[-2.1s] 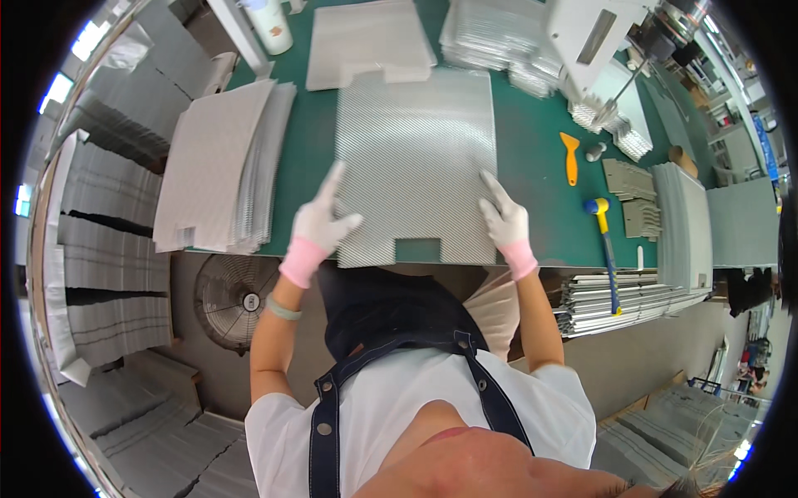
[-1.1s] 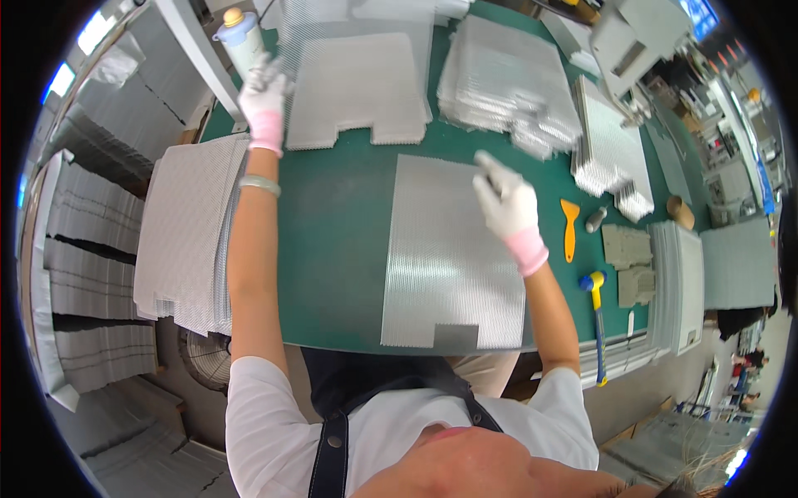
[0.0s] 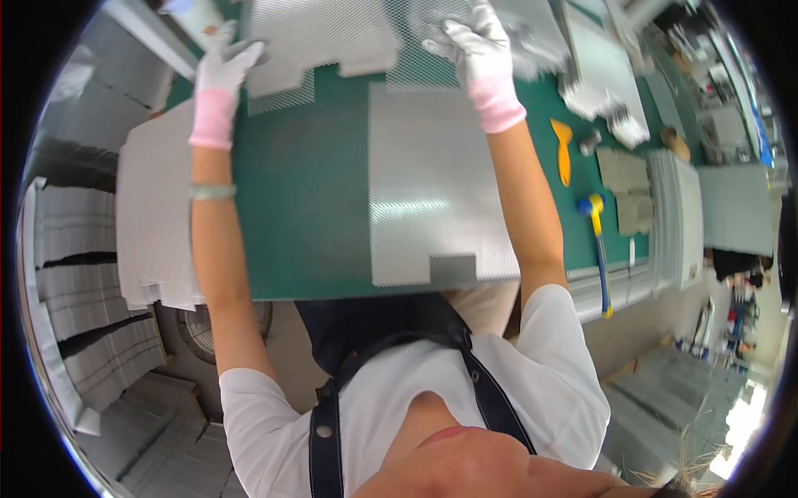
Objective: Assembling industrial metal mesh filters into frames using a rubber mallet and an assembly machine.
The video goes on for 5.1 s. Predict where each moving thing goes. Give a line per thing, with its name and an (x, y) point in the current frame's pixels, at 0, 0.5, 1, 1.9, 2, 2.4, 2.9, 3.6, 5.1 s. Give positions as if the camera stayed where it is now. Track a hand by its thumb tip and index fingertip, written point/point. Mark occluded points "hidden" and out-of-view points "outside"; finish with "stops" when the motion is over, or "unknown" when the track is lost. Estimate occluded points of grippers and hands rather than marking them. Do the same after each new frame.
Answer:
notched fine mesh sheet: (355, 25) (457, 176) (447, 178) (449, 188) (449, 188) (449, 188) (449, 188) (449, 188) hidden
notched coarse mesh sheet: (514, 22) (514, 22) (514, 22) (514, 22) (514, 22) outside (554, 14) (466, 190) (439, 181)
left hand: (263, 44)/(241, 28) (383, 216)/(351, 165) (384, 219)/(354, 166) (395, 80)/(371, 29) (502, 13)/outside outside outside (387, 226)/(356, 181) (379, 241)/(351, 194)
right hand: (449, 28)/outside (503, 243)/(536, 190) (499, 243)/(528, 190) (528, 47)/(545, 35) (585, 30)/(588, 28) (575, 33)/(567, 23) (610, 44)/(614, 24) (502, 246)/(538, 191) (493, 240)/(522, 188)

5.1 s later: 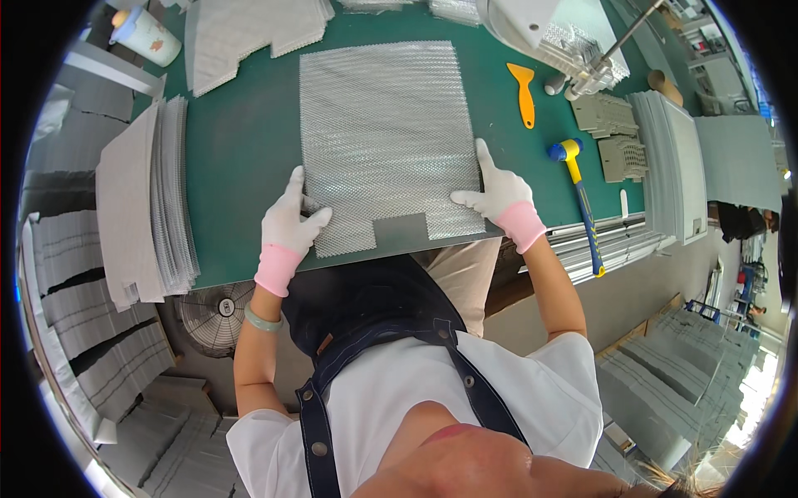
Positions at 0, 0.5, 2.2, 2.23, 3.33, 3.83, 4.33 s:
notched fine mesh sheet: (249, 27) (262, 15) (393, 135) (393, 139) stops
notched shiny diamond mesh sheet: (586, 31) (586, 31) (586, 31) (586, 31) (586, 31) (586, 31) (584, 13)
left hand: (329, 213)/(298, 170) (223, 41)/(186, 36) (327, 194)/(297, 154) (328, 195)/(298, 155) (381, 252)/(382, 184) (353, 239)/(364, 186) (571, 10)/outside
right hand: (455, 199)/(485, 141) (466, 205)/(505, 148) (465, 197)/(492, 140) (465, 198)/(492, 141) (424, 248)/(400, 197) (567, 47)/(575, 41) (601, 40)/(616, 45)

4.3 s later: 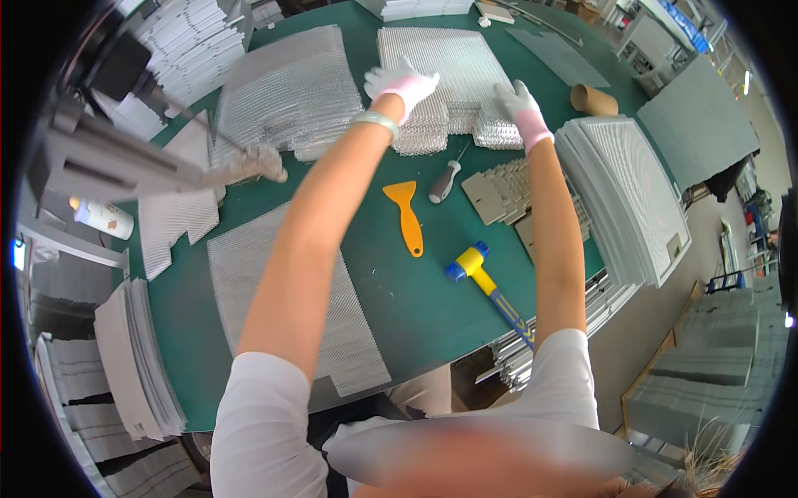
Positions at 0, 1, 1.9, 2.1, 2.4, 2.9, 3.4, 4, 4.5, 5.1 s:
notched shiny diamond mesh sheet: (446, 72) (374, 216) (284, 313) (289, 307) (296, 309) (291, 301) (291, 301) (291, 301) (290, 302) (311, 352)
gray-beige plastic latch plate: hidden hidden hidden hidden hidden hidden (465, 216) (490, 193) (388, 421) (377, 430)
left hand: (435, 76)/(396, 54) (278, 252)/(260, 207) (267, 382)/(233, 345) (273, 382)/(237, 343) (277, 384)/(243, 344) (298, 386)/(291, 352) (307, 395)/(300, 352) (344, 340)/(328, 316) (351, 344)/(362, 317) (380, 383)/(370, 331)
right hand: (490, 87)/(513, 80) (483, 244)/(523, 177) (370, 354)/(385, 284) (376, 353)/(390, 285) (382, 355)/(395, 287) (346, 372)/(329, 352) (341, 382)/(313, 355) (492, 188)/(509, 166) (416, 372)/(422, 348) (390, 408)/(387, 397)

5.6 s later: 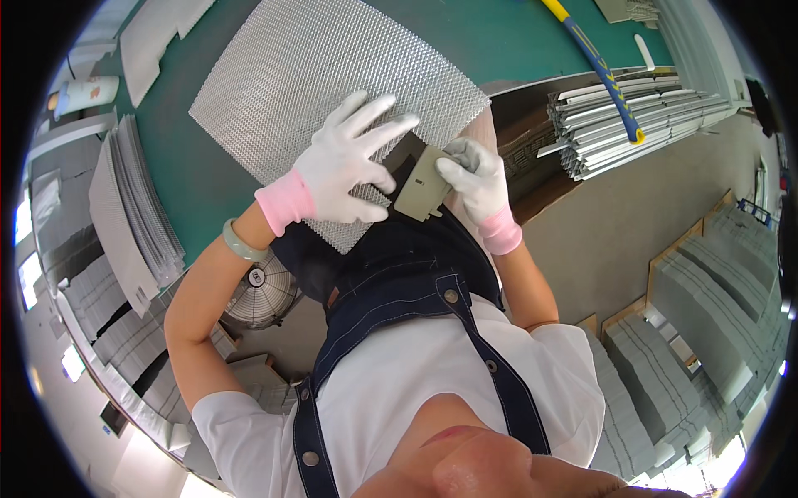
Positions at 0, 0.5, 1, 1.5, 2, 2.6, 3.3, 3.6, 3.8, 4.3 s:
notched shiny diamond mesh sheet: (330, 100) (331, 101) (335, 105) (346, 96) (330, 66) (330, 66) (330, 66) (330, 66) (330, 66) (327, 45)
gray-beige plastic latch plate: (424, 184) (403, 176) (413, 162) (433, 157) (370, 148) (370, 148) (370, 148) (370, 148) (370, 148) (360, 101)
aluminum frame strip: hidden hidden hidden hidden hidden hidden (550, 316) (506, 324) (515, 322) (508, 287)
left hand: (380, 200)/(383, 181) (378, 203)/(425, 133) (396, 192)/(426, 107) (413, 201)/(434, 111) (535, 158)/(545, 140) (563, 142)/(561, 126) (182, 325)/(168, 301) (235, 239)/(225, 194) (264, 218)/(243, 185) (446, 71)/(445, 91)
right hand: (439, 162)/(440, 155) (438, 157)/(435, 153) (446, 151)/(427, 146) (437, 137)/(429, 132) (465, 168)/(448, 177) (608, 156)/(599, 148) (706, 180)/(696, 167) (530, 168)/(533, 106) (550, 55)/outside (511, 109)/(488, 125)

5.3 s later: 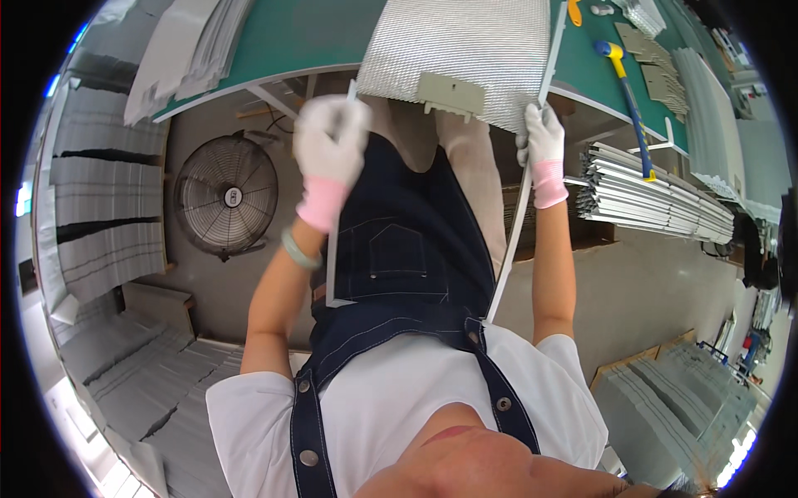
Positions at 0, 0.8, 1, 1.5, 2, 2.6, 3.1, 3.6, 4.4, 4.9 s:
notched shiny diamond mesh sheet: (459, 50) (457, 46) (458, 45) (447, 78) (439, 107) outside outside outside outside outside
gray-beige plastic latch plate: (450, 95) (451, 89) (449, 91) (441, 143) (430, 196) outside outside outside outside outside
aluminum frame strip: (503, 274) (504, 282) (504, 281) (500, 278) (503, 274) (604, 52) outside (563, 6) outside (586, 1)
left hand: (380, 114)/(370, 113) (361, 79)/(374, 73) (367, 78)/(378, 67) (373, 123)/(376, 122) (361, 184)/(359, 183) unknown
right hand: (533, 103)/(525, 107) (531, 102)/(522, 107) (528, 101)/(521, 102) (518, 143)/(507, 141) (518, 128)/(504, 123) unknown

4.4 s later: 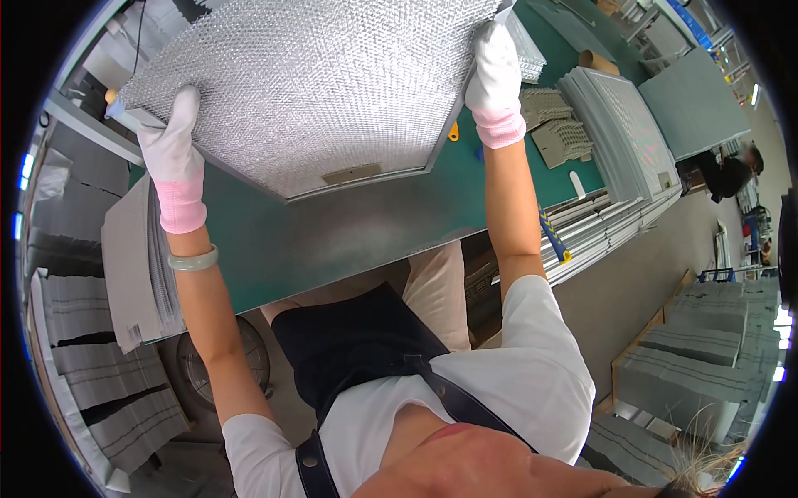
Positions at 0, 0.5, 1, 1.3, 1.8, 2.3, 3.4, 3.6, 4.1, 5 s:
notched shiny diamond mesh sheet: (330, 90) (343, 86) (329, 88) (324, 88) (337, 106) (353, 107) (351, 109) (352, 111) (384, 292) (332, 126)
gray-beige plastic latch plate: (352, 174) (360, 174) (352, 176) (350, 179) (341, 178) (350, 179) (353, 179) (355, 186) (359, 197) (341, 191)
aluminum frame strip: (434, 158) (444, 163) (435, 164) (434, 166) (416, 167) (429, 168) (432, 168) (434, 170) (464, 228) (422, 173)
left hand: (193, 101)/(184, 83) (189, 97)/(180, 78) (195, 106)/(196, 84) (199, 102)/(193, 90) (215, 76)/(154, 62) (284, 131)/(278, 114) (304, 175)/(298, 156) (304, 187)/(291, 161) (298, 231)/(311, 222) (191, 149)/(195, 133)
right hand: (473, 39)/(468, 26) (470, 38)/(470, 6) (449, 11)/(451, 27) (436, 19)/(445, 19) (494, 24)/(500, 23) (488, 45)/(487, 52) (444, 99)/(440, 83) (449, 130)/(445, 110) (438, 224)/(393, 205) (435, 131)/(436, 106)

